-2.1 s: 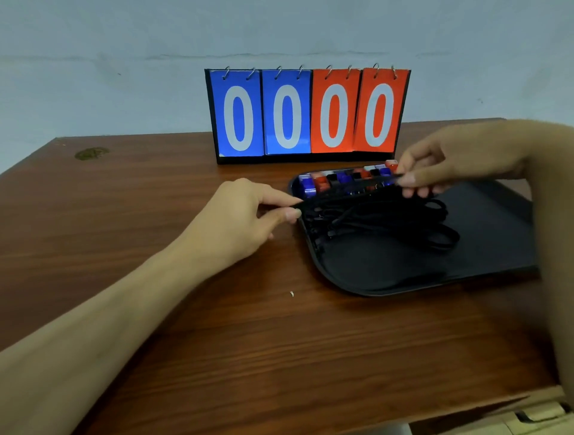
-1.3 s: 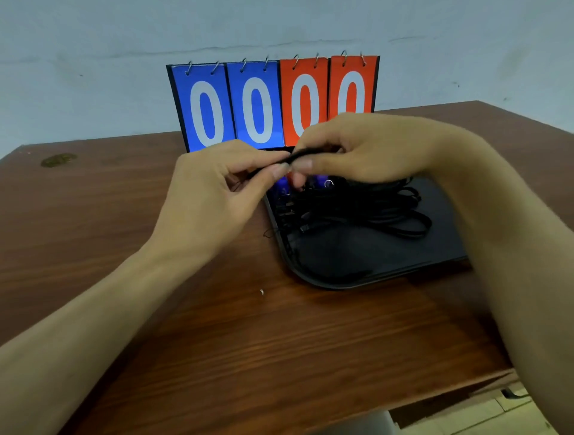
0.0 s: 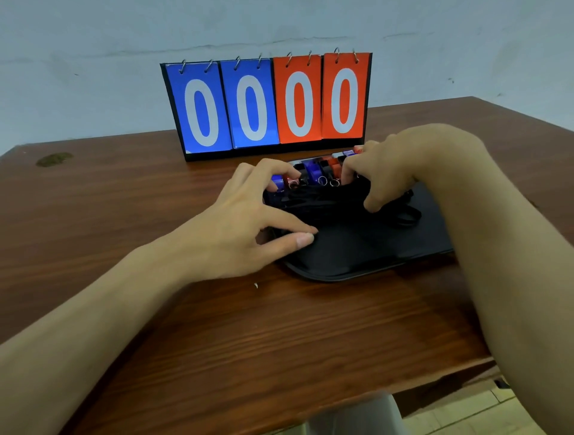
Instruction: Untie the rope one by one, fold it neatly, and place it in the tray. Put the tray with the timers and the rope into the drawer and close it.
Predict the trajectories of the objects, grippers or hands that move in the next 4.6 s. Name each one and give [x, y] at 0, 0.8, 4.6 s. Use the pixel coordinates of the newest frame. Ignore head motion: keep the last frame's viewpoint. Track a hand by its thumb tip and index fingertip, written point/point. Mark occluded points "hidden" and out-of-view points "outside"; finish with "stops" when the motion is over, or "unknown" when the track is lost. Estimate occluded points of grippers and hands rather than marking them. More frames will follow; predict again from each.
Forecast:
left hand: [305, 241]/[318, 231] [220, 260]/[234, 254] outside
right hand: [367, 206]/[344, 179] [274, 202]/[263, 208] outside

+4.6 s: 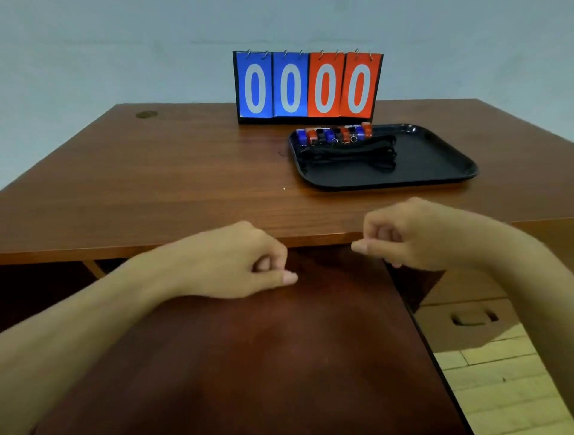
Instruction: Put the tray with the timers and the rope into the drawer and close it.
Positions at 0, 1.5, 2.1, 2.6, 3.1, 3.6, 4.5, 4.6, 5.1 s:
black plastic tray: [381, 157] [335, 174] [278, 214] [255, 325] [258, 385] [260, 365] [254, 370] stops
wooden sliding drawer: [260, 350] [260, 350] [260, 350] [260, 350] [260, 350] [260, 350] [273, 360] [271, 360] [270, 340]
left hand: [297, 277]/[266, 286] [250, 182]/[234, 204] [152, 225]/[120, 256] [88, 354]/[31, 394] [84, 415]/outside [122, 408]/[90, 415] [111, 427]/[108, 412] [111, 427]/[108, 412] [113, 381]/[109, 340]
right hand: [352, 251]/[372, 258] [417, 158]/[428, 170] [389, 188]/[412, 217] [386, 269]/[404, 284] [397, 319]/[413, 340] [375, 313]/[396, 334] [369, 353]/[378, 332] [369, 357]/[378, 334] [373, 326]/[380, 304]

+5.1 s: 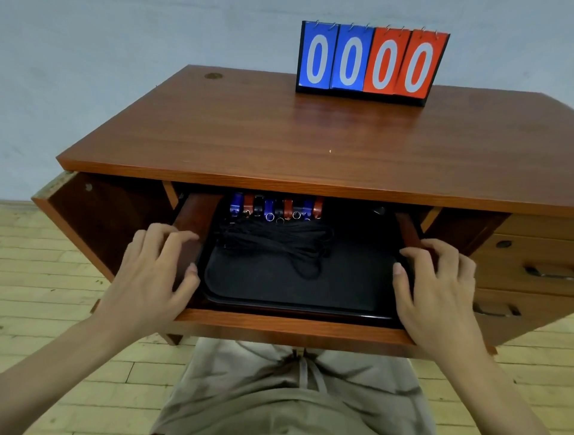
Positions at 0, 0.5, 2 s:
wooden sliding drawer: [294, 296] [300, 254] [299, 211]
left hand: [193, 266]/[189, 241] [222, 231]/[213, 193] [248, 214]/[259, 162]
right hand: [402, 269]/[410, 256] [390, 222]/[399, 197] [353, 224]/[368, 173]

